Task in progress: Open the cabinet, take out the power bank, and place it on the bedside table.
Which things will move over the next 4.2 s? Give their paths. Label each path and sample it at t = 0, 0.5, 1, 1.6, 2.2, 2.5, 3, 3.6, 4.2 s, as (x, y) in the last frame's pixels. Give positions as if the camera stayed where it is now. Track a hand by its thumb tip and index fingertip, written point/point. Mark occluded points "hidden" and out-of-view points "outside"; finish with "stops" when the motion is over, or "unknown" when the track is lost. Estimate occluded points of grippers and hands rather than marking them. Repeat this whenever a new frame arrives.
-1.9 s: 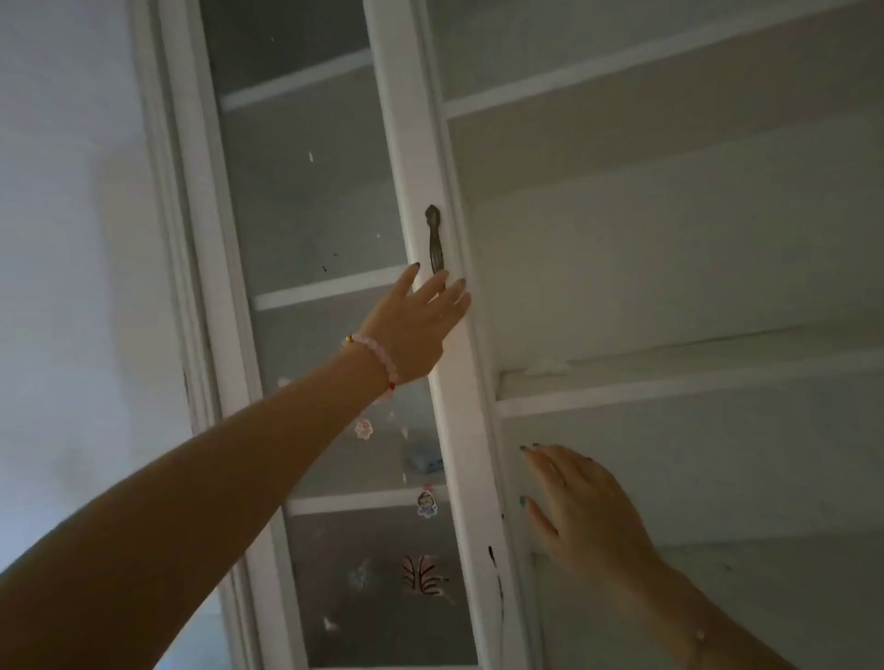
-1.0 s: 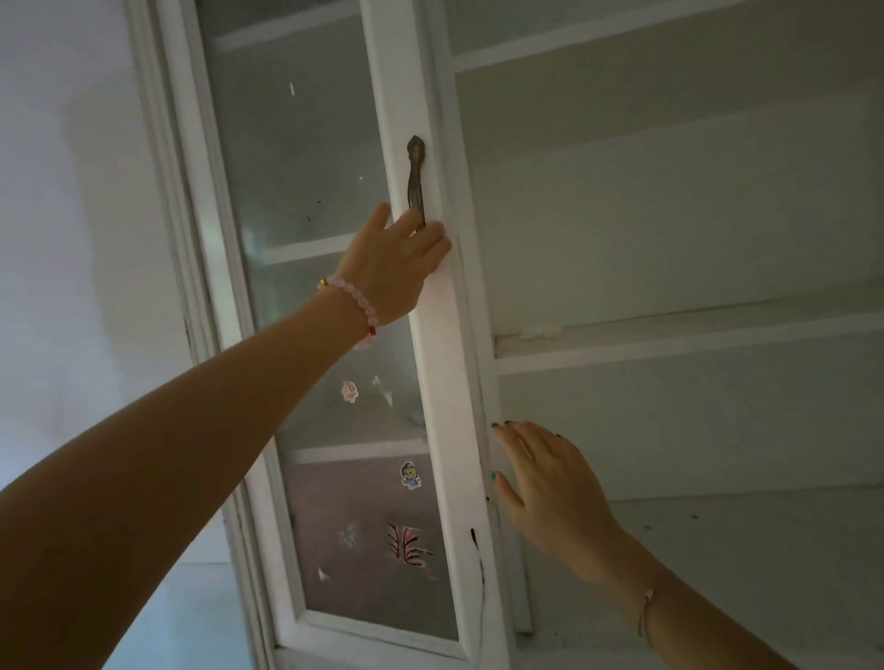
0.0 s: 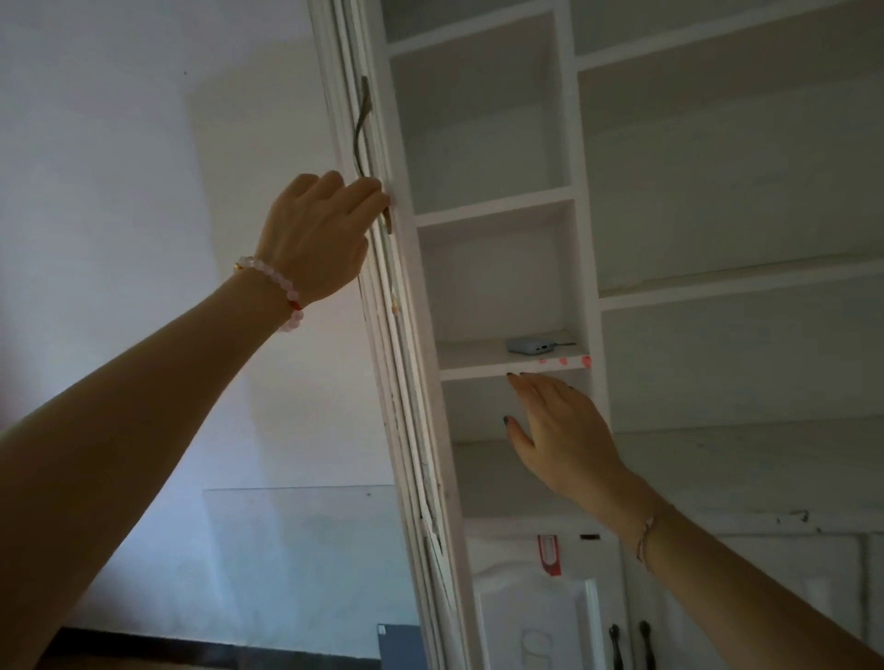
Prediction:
white glass cabinet door with red striped sticker: (389, 276) (328, 265) (332, 271) (342, 353) stops
left hand: (352, 223)/(370, 204) (193, 271)/(235, 220) (235, 286)/(260, 255) (487, 440)/(482, 402) (535, 450)/(520, 431) (516, 432)/(505, 416) (503, 419)/(493, 407) (499, 417)/(490, 405) (522, 391)/(517, 376)
right hand: (508, 421)/(515, 378) (459, 430)/(464, 390) (455, 438)/(459, 395) (554, 440)/(553, 411) (572, 435)/(570, 416) (551, 400)/(550, 380) (517, 345)/(530, 324) (525, 348)/(537, 345) (530, 366)/(543, 331)

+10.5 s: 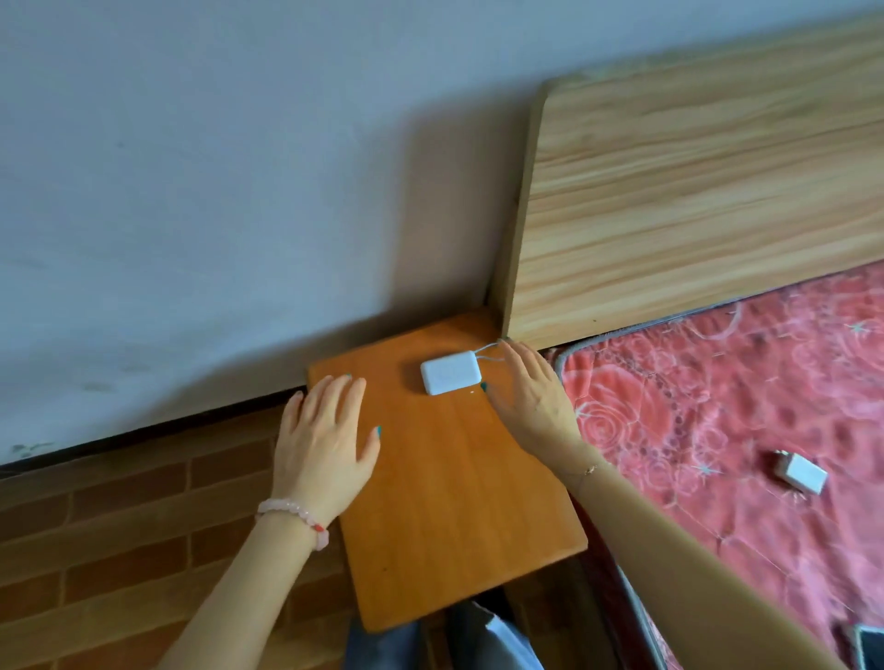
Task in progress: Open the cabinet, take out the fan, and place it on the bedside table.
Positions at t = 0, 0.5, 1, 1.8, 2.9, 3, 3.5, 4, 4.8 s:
left hand: (372, 433)/(356, 387) (330, 418)/(322, 341) (197, 583)/(245, 474) unknown
right hand: (486, 380)/(502, 344) (456, 449)/(497, 375) outside/(409, 632) unknown

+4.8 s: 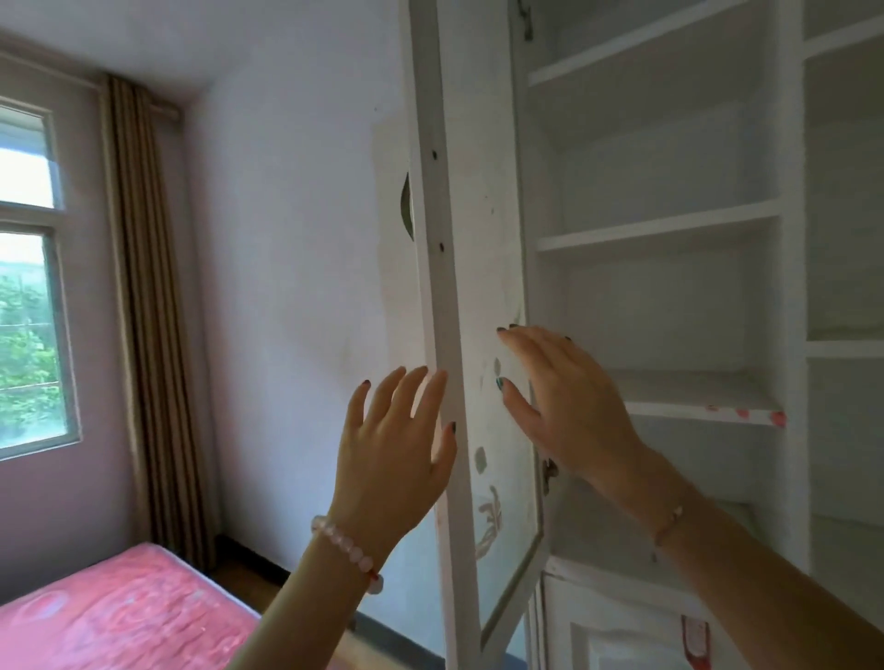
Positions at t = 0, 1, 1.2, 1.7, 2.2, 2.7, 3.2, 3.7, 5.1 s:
white glass cabinet door with red striped sticker: (477, 269) (508, 302) (572, 316) (671, 285) (672, 294) (659, 319) (659, 319) (659, 319) hidden
left hand: (450, 427)/(435, 382) (439, 490)/(423, 449) (493, 497)/(477, 456) (688, 507)/(656, 468) (714, 521)/(676, 484) (768, 549)/(755, 500) (834, 571)/(808, 521) outside unknown
right hand: (504, 375)/(502, 330) (501, 383)/(492, 359) (594, 383)/(589, 357) (781, 394)/(793, 321) (806, 385)/(810, 333) outside outside outside unknown

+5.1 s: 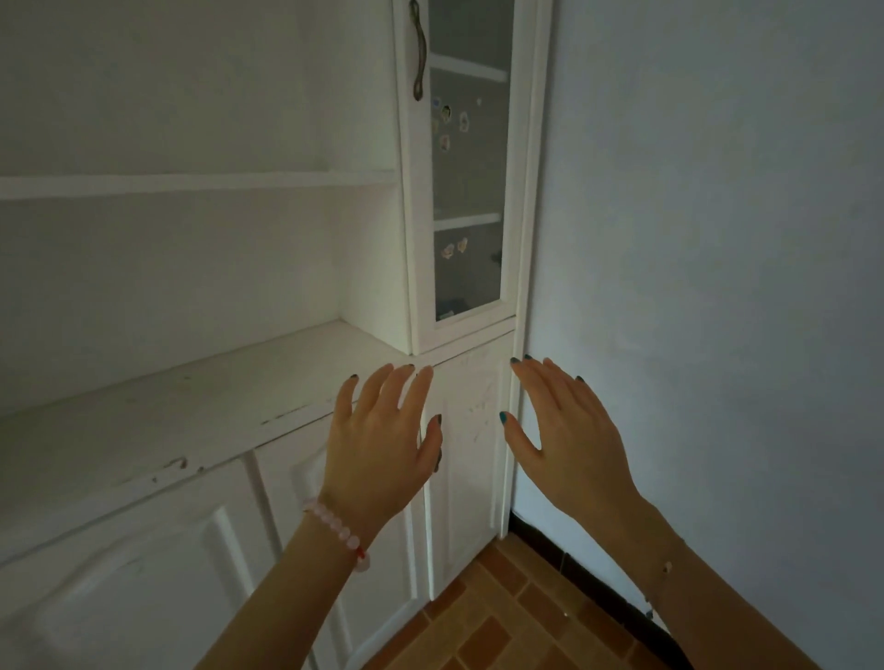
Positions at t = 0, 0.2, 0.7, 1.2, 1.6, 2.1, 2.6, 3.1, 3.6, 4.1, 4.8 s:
white glass cabinet door with small cartoon stickers: (470, 152) (470, 152) (470, 152) (470, 152) (470, 152) (470, 152) (485, 95) (475, 101) (472, 103) (521, 107) (609, 122)
left hand: (440, 414)/(422, 389) (439, 358)/(424, 343) (415, 297)/(403, 290) (413, 251)/(398, 245) (418, 211)/(401, 203) (398, 187)/(380, 176) (394, 198)/(378, 187) (390, 205)/(374, 194) (389, 205)/(374, 195) (449, 211)/(429, 203) (591, 218)/(568, 210)
right hand: (499, 411)/(515, 372) (484, 349)/(496, 332) (451, 285)/(461, 279) (448, 239)/(446, 229) (447, 204)/(441, 190) (421, 65)/(432, 51) (415, 77)/(413, 64) (409, 72)/(409, 71) (409, 73)/(410, 70) (502, 54)/(505, 56) (675, 64)/(680, 52)

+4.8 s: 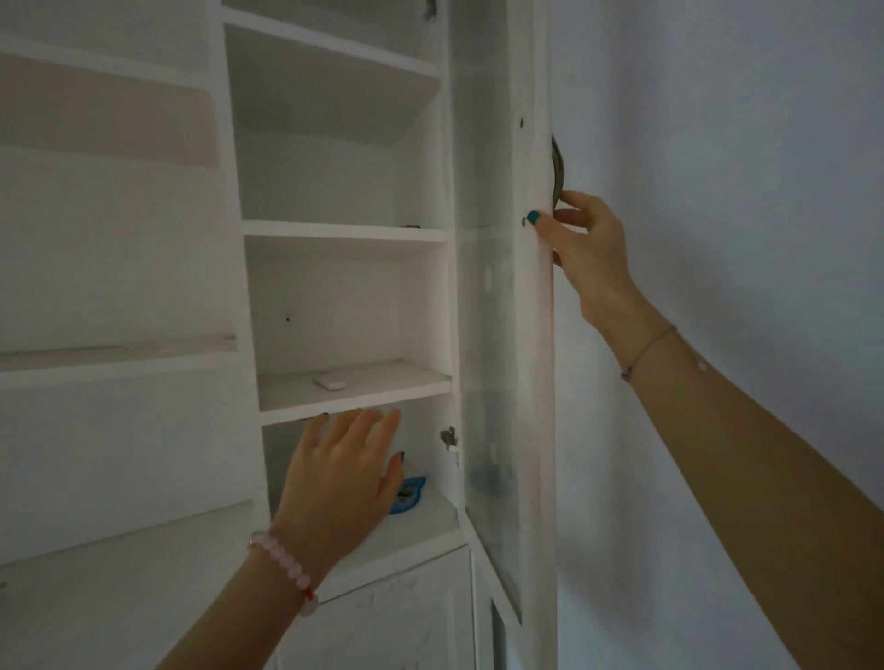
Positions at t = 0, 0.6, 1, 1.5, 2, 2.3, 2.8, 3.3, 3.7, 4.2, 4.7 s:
white glass cabinet door with small cartoon stickers: (504, 283) (535, 291) (452, 454) stops
blue cat-shaped hand fan: (405, 495) (405, 495) (405, 495) (405, 495) (405, 495) (405, 495) (405, 495) (380, 502) (385, 519) (388, 529) (386, 546)
left hand: (393, 452)/(384, 426) (424, 453)/(418, 428) (331, 470)/(331, 446) (239, 495)/(247, 471) (266, 522)/(267, 494) (325, 515)/(322, 501) (326, 562)/(322, 553) (319, 568)/(318, 558) (327, 570)/(329, 558) (326, 597)/(329, 586) (333, 582)/(329, 564)
right hand: (532, 211)/(555, 193) (591, 245)/(617, 194) (450, 352)/(461, 311) (319, 467)/(348, 428) (341, 500)/(357, 469) (377, 497)/(386, 477) (357, 541)/(362, 524) (345, 550)/(351, 540) (384, 593)/(374, 563) (382, 586)/(388, 571) (396, 619)/(383, 603)

